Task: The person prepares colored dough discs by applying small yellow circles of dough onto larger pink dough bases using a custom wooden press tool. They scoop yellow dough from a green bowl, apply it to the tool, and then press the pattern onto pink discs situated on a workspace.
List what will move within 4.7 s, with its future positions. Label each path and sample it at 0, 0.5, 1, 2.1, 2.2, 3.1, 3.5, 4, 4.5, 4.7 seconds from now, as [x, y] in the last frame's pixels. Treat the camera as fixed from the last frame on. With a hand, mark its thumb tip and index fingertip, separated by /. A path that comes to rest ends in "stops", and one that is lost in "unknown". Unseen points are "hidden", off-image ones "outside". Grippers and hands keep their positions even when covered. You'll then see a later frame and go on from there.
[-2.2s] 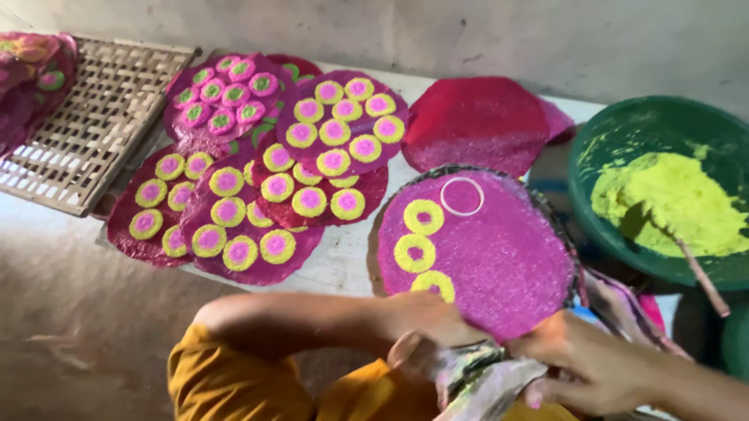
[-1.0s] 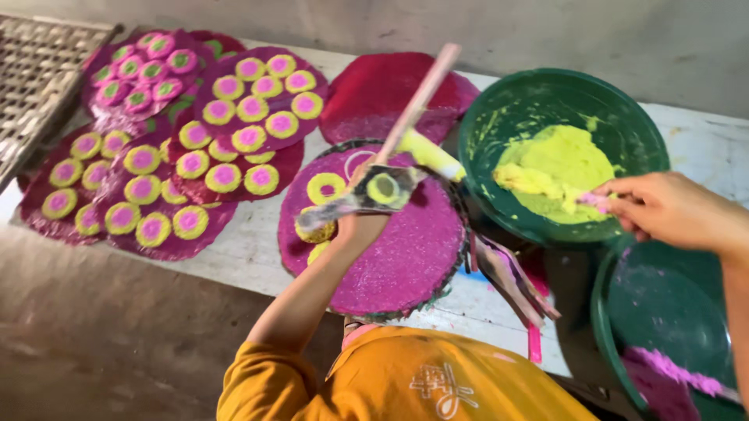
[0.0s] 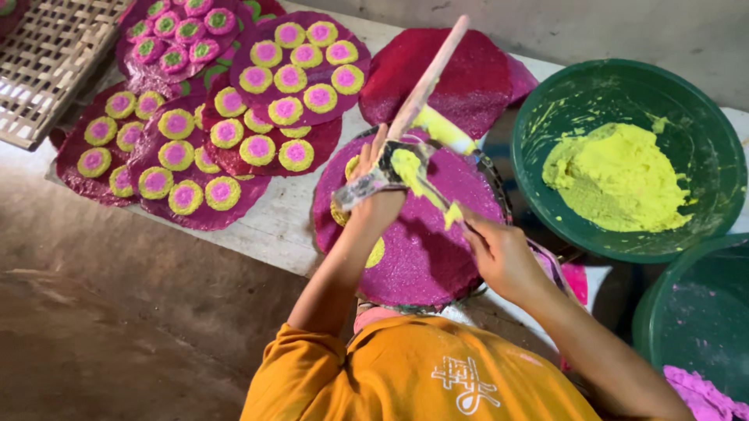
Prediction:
wooden dough press with brass barrel: [404, 161] [405, 145] [460, 225] [513, 230] [515, 230] [456, 202] [428, 204] [388, 174] [388, 173] [380, 165]
wooden dough spatula: [451, 210] [474, 217] [628, 197] stops
white ring mold: [412, 156] [412, 156] [412, 156] [412, 156] [412, 156] [376, 195] [356, 192] stops
left hand: [409, 164]/[398, 136] [400, 162]/[387, 123] [449, 266]/[470, 247] [372, 144]/[379, 145] [363, 154]/[369, 150] [358, 221]/[368, 206] [348, 169]/[349, 137] [289, 118]/[310, 128] [309, 126]/[323, 140] [300, 112]/[319, 128]
right hand: [468, 232]/[460, 207] [497, 243]/[494, 230] [549, 190]/[517, 145] [499, 300]/[492, 268] [502, 294]/[491, 262] [447, 261]/[443, 231] [457, 244]/[436, 230] [442, 191]/[480, 221] [418, 191]/[454, 222] [403, 182]/[425, 198]

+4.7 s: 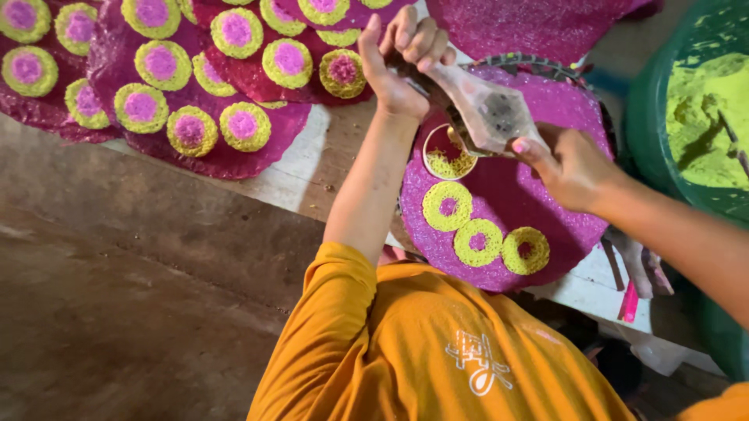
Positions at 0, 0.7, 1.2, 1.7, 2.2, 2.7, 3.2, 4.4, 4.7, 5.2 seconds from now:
wooden dough press with brass barrel: [486, 113] [607, 132] [671, 177] [685, 192] [642, 163] [648, 178] [650, 173] [662, 182] [657, 177] [638, 164]
white ring mold: [451, 152] [447, 146] [493, 101] [448, 80] [457, 124] [511, 167] [511, 167] [511, 167] [511, 167] [425, 175]
round woven tray with pink sheet: [507, 172] [507, 172] [507, 172] [496, 143] [505, 138] [496, 134] [508, 149] [483, 156] [488, 160] [489, 166]
left hand: [372, 19]/[400, 48] [431, 158]/[456, 89] [474, 137]/[490, 50] [396, 111]/[400, 94] [434, 149]/[440, 126] [419, 155]/[373, 132] [405, 191]/[412, 186] [388, 193]/[388, 184] [389, 190]/[365, 162] [432, 215]/[431, 209]
right hand: [516, 140]/[524, 154] [670, 171]/[599, 186] [714, 239]/[614, 227] [718, 260]/[620, 232] [690, 229]/[595, 210] [689, 244]/[597, 213] [688, 238]/[604, 213] [705, 252]/[610, 217] [701, 246]/[608, 214] [689, 227]/[597, 209]

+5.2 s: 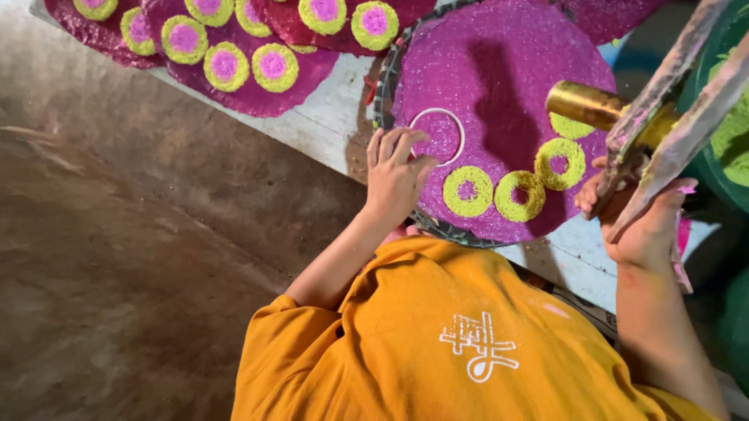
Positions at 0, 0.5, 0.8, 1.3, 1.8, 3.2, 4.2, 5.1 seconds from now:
wooden dough press with brass barrel: [653, 129] [496, 145] [456, 116] [465, 114] [461, 131] [566, 286] outside [697, 57]
white ring mold: [437, 138] [456, 138] stops
left hand: [434, 168]/[434, 163] [377, 53]/[424, 55] [321, 56]/[362, 78] [338, 64]/[371, 87] [352, 74]/[373, 97] [540, 293]/[590, 262] [657, 213]/[691, 215] [705, 89]/[715, 64]
right hand: [700, 195]/[606, 179] [552, 154]/[537, 198] [501, 118]/[530, 153] [497, 120]/[509, 126] [503, 139]/[505, 146] [654, 366]/[694, 307] outside outside

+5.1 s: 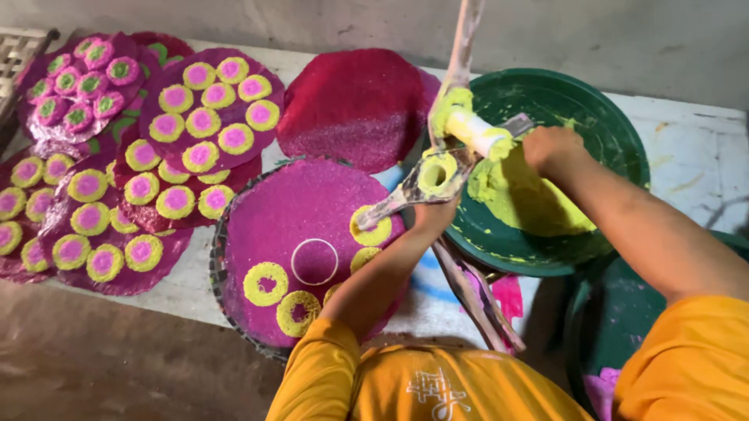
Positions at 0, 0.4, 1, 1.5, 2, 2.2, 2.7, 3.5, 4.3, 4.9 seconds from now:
wooden dough press with brass barrel: [442, 164] [447, 163] [448, 161] [449, 159] [349, 159] [321, 214] [257, 279] [194, 264] [171, 261] [181, 258]
wooden dough spatula: [521, 126] [519, 124] [531, 128] [522, 149] [506, 183] [410, 231] [282, 297] [224, 279] [202, 265] [203, 261]
left hand: [462, 182]/[455, 165] [467, 174]/[454, 159] [469, 170]/[447, 146] [469, 170]/[449, 153] [364, 164]/[333, 127] [345, 241]/[327, 189] [270, 295]/[267, 276] [218, 275]/[200, 252] [196, 292]/[173, 242] [206, 276]/[184, 232]
right hand: [533, 149]/[534, 150] [499, 181]/[508, 182] [512, 157]/[512, 156] [494, 204]/[496, 206] [552, 193]/[528, 189] [445, 238]/[423, 227] [315, 312]/[286, 297] [259, 298]/[252, 280] [205, 280]/[198, 263] [219, 280]/[208, 259]

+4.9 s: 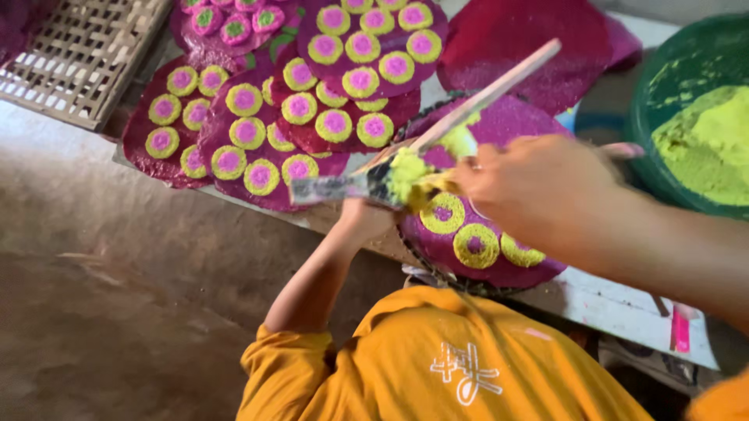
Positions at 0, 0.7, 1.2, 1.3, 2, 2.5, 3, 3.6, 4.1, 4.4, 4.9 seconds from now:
wooden dough press with brass barrel: [400, 175] [390, 126] [456, 116] [464, 117] [584, 196] [543, 291] [525, 225] [566, 192] [533, 215] [507, 194] [503, 192]
wooden dough spatula: [474, 173] [450, 195] [512, 189] [527, 182] outside stops
left hand: [421, 198]/[410, 148] [397, 127]/[387, 102] [458, 120]/[460, 89] [467, 122]/[470, 97] [555, 248]/[568, 214] [522, 302]/[524, 277] [497, 250]/[496, 209] [478, 216]/[456, 160] [416, 167]/[440, 152] [394, 143]/[413, 140] [411, 134]/[421, 143]
right hand: [502, 193]/[482, 171] [470, 211]/[462, 182] [531, 209]/[528, 181] [547, 206]/[535, 177] outside [605, 319]/[598, 317] [581, 296]/[550, 239] [636, 263]/[572, 237] [612, 226]/[577, 243] [565, 198]/[568, 212] [551, 202]/[567, 232]

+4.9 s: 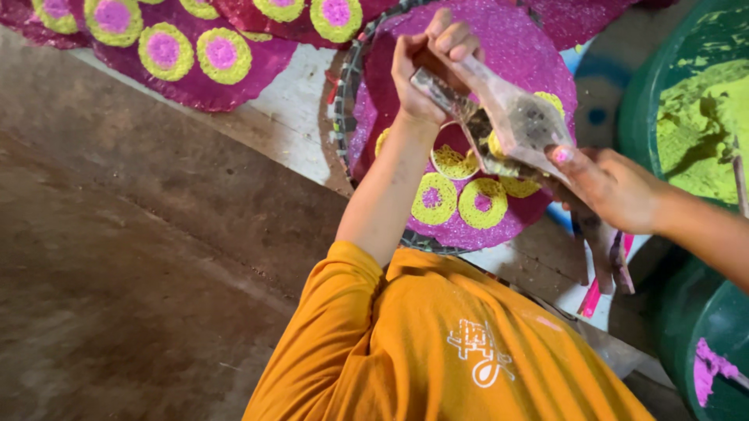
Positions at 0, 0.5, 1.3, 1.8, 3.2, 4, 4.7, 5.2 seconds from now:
wooden dough press with brass barrel: [509, 131] [489, 130] [649, 188] [663, 178] [550, 70] [642, 100] [654, 168] [614, 146]
white ring mold: [456, 152] [456, 152] [460, 150] [487, 91] [494, 108] [490, 102] [492, 82] [411, 85]
left hand: [418, 25]/[429, 42] [393, 15]/[416, 34] [466, 183]/[465, 107] [487, 128]/[491, 37] outside [491, 126]/[481, 45] [484, 120]/[473, 39] [384, 85]/[395, 40]
right hand: [557, 153]/[555, 187] [532, 158]/[548, 199] [696, 261]/[600, 217] [709, 252]/[608, 208] [584, 91]/[585, 116] [705, 142]/[630, 150] [685, 233]/[611, 205] [645, 208]/[570, 186]

